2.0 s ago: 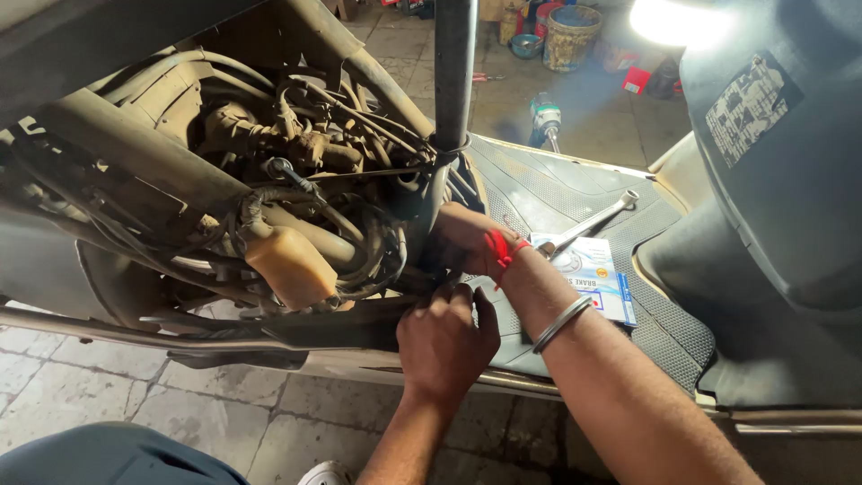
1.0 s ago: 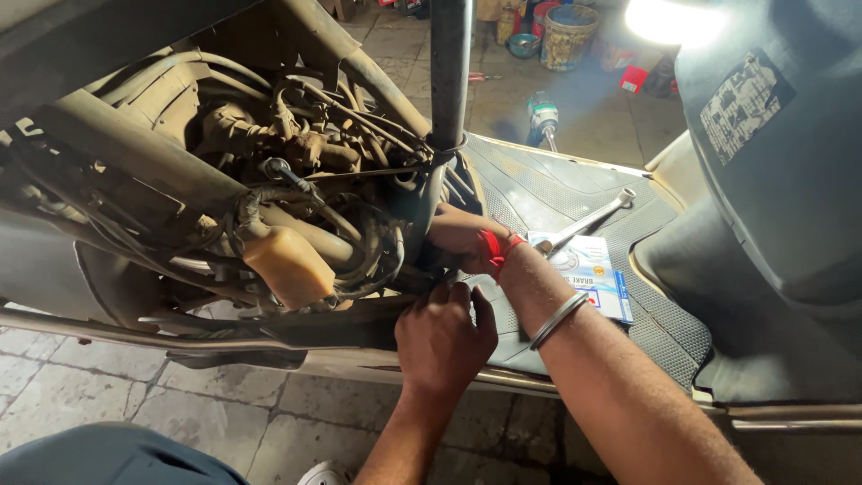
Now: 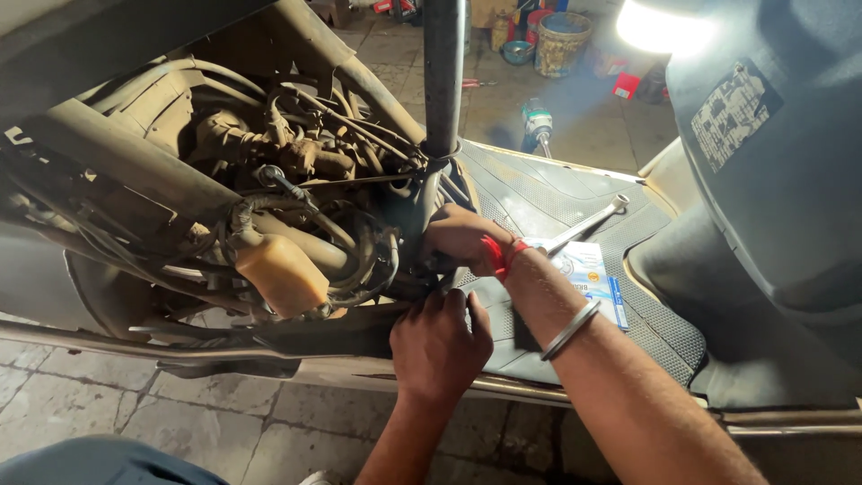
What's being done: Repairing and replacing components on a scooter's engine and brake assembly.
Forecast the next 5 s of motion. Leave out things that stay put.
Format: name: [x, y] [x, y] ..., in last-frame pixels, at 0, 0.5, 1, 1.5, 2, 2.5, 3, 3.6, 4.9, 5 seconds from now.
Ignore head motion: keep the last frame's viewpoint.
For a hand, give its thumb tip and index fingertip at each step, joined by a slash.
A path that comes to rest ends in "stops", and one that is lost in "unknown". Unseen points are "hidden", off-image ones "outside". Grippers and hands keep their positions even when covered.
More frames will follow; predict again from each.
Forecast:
tubular metal spark plug socket: hidden [479, 236] [545, 287] [607, 315] [620, 315] [620, 279] [650, 271] hidden [664, 315] [664, 315]
old dark spark plug: hidden [440, 217] [519, 248] [582, 266] [595, 256] [607, 224] [553, 236] [577, 256] hidden hidden
small Bosch spark plug box: hidden hidden hidden hidden hidden hidden hidden [633, 298] [518, 238] [512, 235]
left hand: [470, 296]/[461, 309] [480, 291]/[466, 308] [518, 257]/[518, 244] [579, 278]/[578, 266] [592, 258]/[595, 254] [602, 220]/[606, 222] [564, 215]/[555, 214] [599, 234]/[585, 236] [522, 250]/[518, 235] [517, 246]/[510, 232]
right hand: [419, 245]/[415, 249] [499, 255]/[498, 247] [555, 307]/[529, 300] [600, 325]/[565, 311] [602, 313]/[574, 296] [611, 292]/[592, 269] [661, 289]/[669, 286] [636, 342]/[631, 266] [543, 253]/[544, 238] [538, 243]/[541, 235]

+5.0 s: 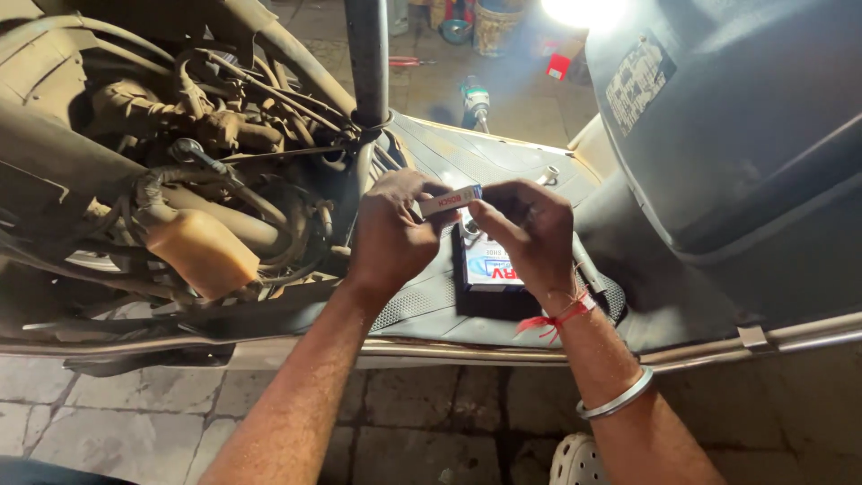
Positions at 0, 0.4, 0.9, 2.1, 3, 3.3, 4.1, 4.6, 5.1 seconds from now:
small Bosch spark plug box: [450, 201] [449, 196] [460, 200] [461, 215] [469, 186] [463, 182] [449, 174] [438, 154] [428, 155]
new white and silver spark plug: hidden hidden hidden hidden hidden hidden [460, 213] [464, 188] [473, 190]
left hand: [454, 211]/[446, 197] [447, 207]/[444, 188] [450, 219]/[453, 186] [444, 244]/[458, 198] [477, 202]/[480, 176] [473, 200]/[476, 171] [465, 197]/[468, 158] [458, 166]/[444, 139] [454, 163]/[441, 141]
right hand: [474, 207]/[477, 200] [473, 205]/[477, 191] [478, 201]/[477, 192] [472, 222]/[474, 218] [504, 184]/[497, 194] [497, 191]/[490, 168] [487, 198]/[469, 197] [478, 189]/[457, 195] [519, 188]/[477, 182]

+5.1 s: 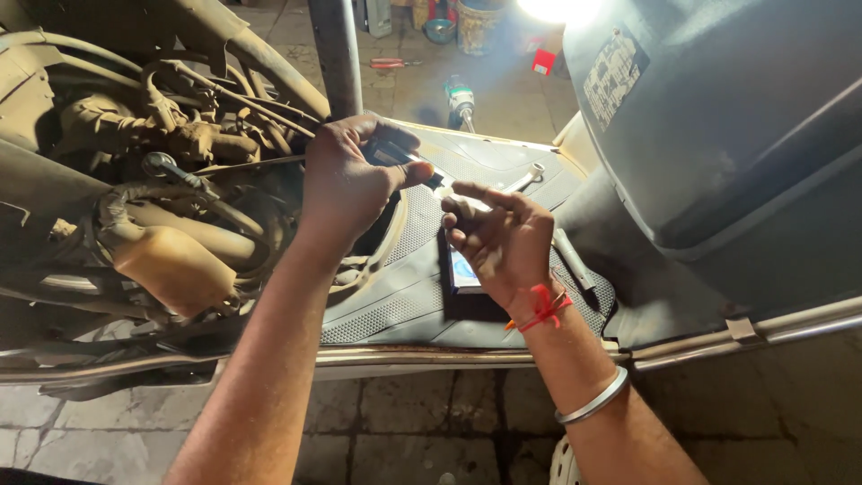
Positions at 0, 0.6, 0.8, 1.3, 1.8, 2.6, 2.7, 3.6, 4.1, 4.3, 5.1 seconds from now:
tubular metal spark plug socket: [571, 259] [571, 259] [571, 259] [571, 259] [571, 259] [571, 259] [571, 259] [571, 259] [571, 259] [571, 259] [452, 221]
small Bosch spark plug box: [400, 160] [409, 170] [420, 187] [422, 189] [455, 186] [464, 189] [437, 171] [470, 184] [434, 188] [433, 181] [415, 199]
new white and silver spark plug: [450, 194] hidden hidden hidden [495, 195] [507, 190] [500, 193] [505, 185] [423, 198] [421, 175] [418, 160]
left hand: [427, 168]/[413, 145] [429, 177]/[419, 156] [440, 192]/[427, 169] [432, 181]/[430, 170] [455, 171]/[449, 168] [441, 204]/[464, 193] [413, 186]/[439, 174] [476, 183]/[489, 169] [446, 205]/[433, 198] [430, 187]/[421, 185] [418, 170]/[424, 154]
right hand: [496, 189]/[454, 185] [445, 205]/[448, 192] [454, 213]/[457, 200] [451, 223]/[458, 210] [487, 203]/[491, 191] [526, 187]/[517, 199] [532, 185]/[529, 205] [536, 174]/[531, 195] [520, 204]/[513, 192] [556, 208]/[542, 197] [453, 217]/[457, 208]

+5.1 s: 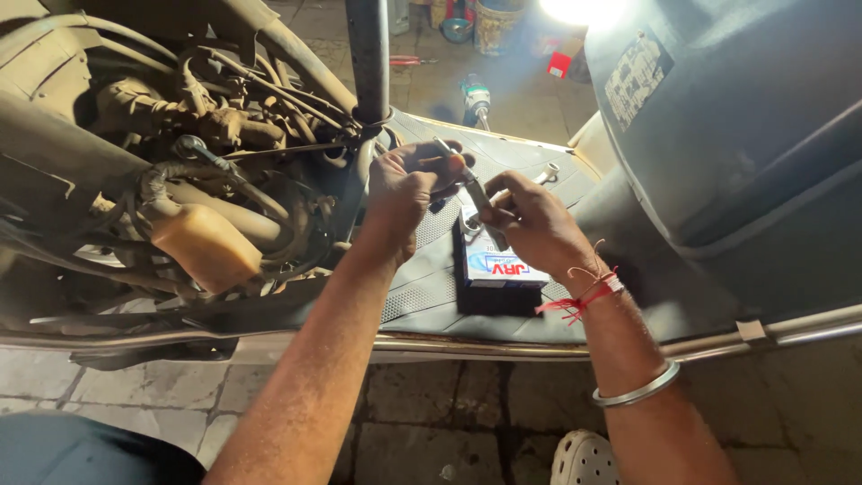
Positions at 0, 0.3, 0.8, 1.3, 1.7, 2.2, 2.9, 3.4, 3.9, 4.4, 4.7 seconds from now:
tubular metal spark plug socket: [486, 214] [488, 210] [489, 201] [481, 202] [477, 189] [475, 200] [461, 236] [456, 228] [462, 225] [464, 240] [462, 245]
new white and silver spark plug: [451, 155] [447, 156] [467, 164] [461, 167] [450, 161] [464, 158] [460, 180] [457, 171] [465, 141] stops
left hand: [451, 165]/[457, 150] [446, 162]/[452, 143] [467, 175]/[474, 159] [452, 158]/[463, 153] [446, 158]/[449, 152] [452, 163]/[474, 153] [443, 173]/[472, 179] [442, 165]/[466, 172] [441, 136]/[478, 138] [443, 140]/[483, 143] [445, 146]/[487, 141]
right hand: [481, 213]/[484, 204] [484, 209]/[483, 198] [486, 203]/[488, 184] [481, 201]/[474, 191] [479, 184]/[466, 194] [491, 186]/[470, 189] [468, 220]/[451, 206] [460, 224]/[450, 198] [474, 214]/[453, 160] [485, 236]/[458, 167] [480, 241]/[451, 164]

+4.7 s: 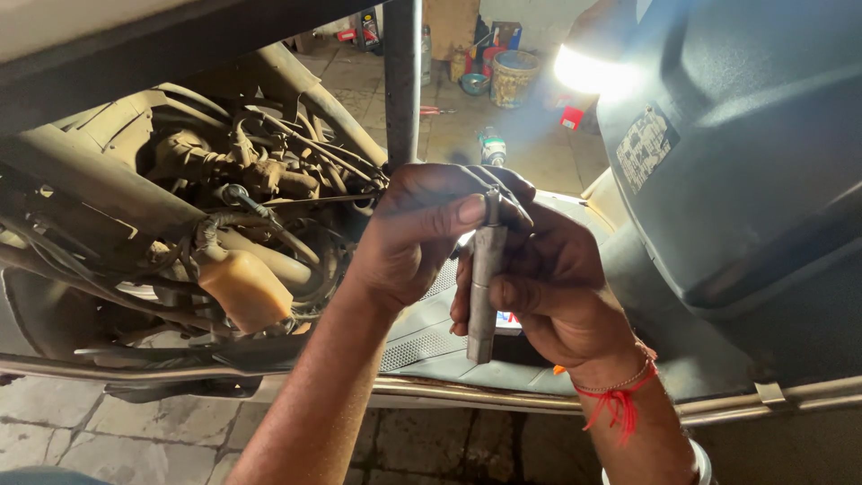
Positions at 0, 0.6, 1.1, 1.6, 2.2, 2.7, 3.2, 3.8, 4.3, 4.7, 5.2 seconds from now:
tubular metal spark plug socket: [483, 294] [482, 282] [472, 281] [473, 277] [495, 275] [468, 275] hidden hidden hidden [467, 291] [474, 327]
new white and silver spark plug: [492, 207] [487, 205] [481, 203] [479, 198] [480, 234] [439, 254] hidden hidden hidden [426, 269] [426, 282]
left hand: [471, 208]/[508, 202] [478, 216]/[478, 206] [490, 230]/[474, 201] [487, 218]/[471, 201] [468, 224]/[473, 219] [446, 278]/[434, 267] [374, 298]/[328, 304] [396, 299]/[373, 289] [375, 317]/[345, 295] [406, 263]/[421, 267] [402, 260]/[415, 260]
right hand: [499, 290]/[475, 221] [501, 267]/[473, 235] [496, 257]/[464, 248] [495, 253]/[466, 240] [488, 250]/[476, 248] [452, 262]/[448, 268] [394, 259]/[393, 261] [384, 263]/[379, 264] [398, 263]/[397, 269] [450, 278]/[441, 282] [461, 311]/[452, 310]

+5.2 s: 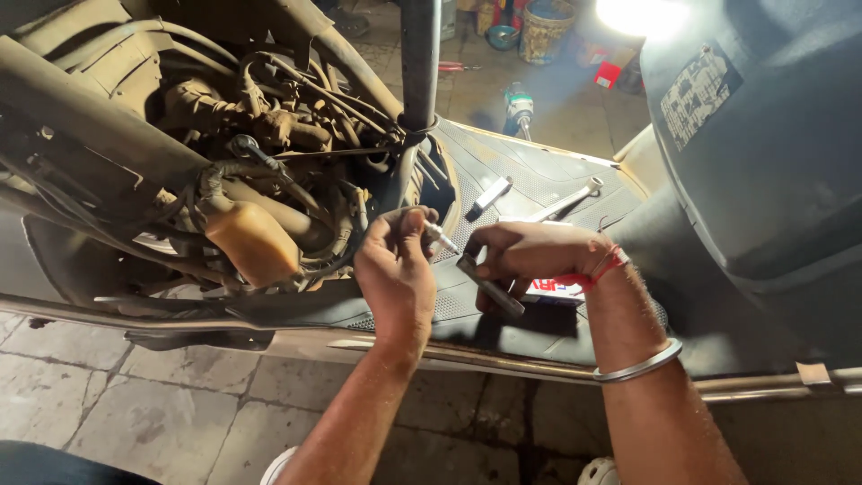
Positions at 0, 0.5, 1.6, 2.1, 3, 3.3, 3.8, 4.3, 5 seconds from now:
tubular metal spark plug socket: [490, 287] [461, 293] hidden hidden hidden hidden hidden hidden hidden
left hand: [414, 213]/[428, 214] [410, 217]/[416, 232] [364, 268]/[331, 255] [367, 266]/[338, 254] [367, 269]/[338, 256] [371, 267]/[341, 257] [367, 266]/[338, 256] [365, 265]/[331, 251] [368, 265]/[332, 254]
right hand: [477, 270]/[467, 268] [448, 250]/[447, 249] [387, 215]/[393, 226] [380, 212]/[395, 203] [413, 260]/[416, 250] [389, 223]/[393, 219] [377, 206]/[381, 208] [374, 198]/[377, 208] [369, 203]/[370, 200]

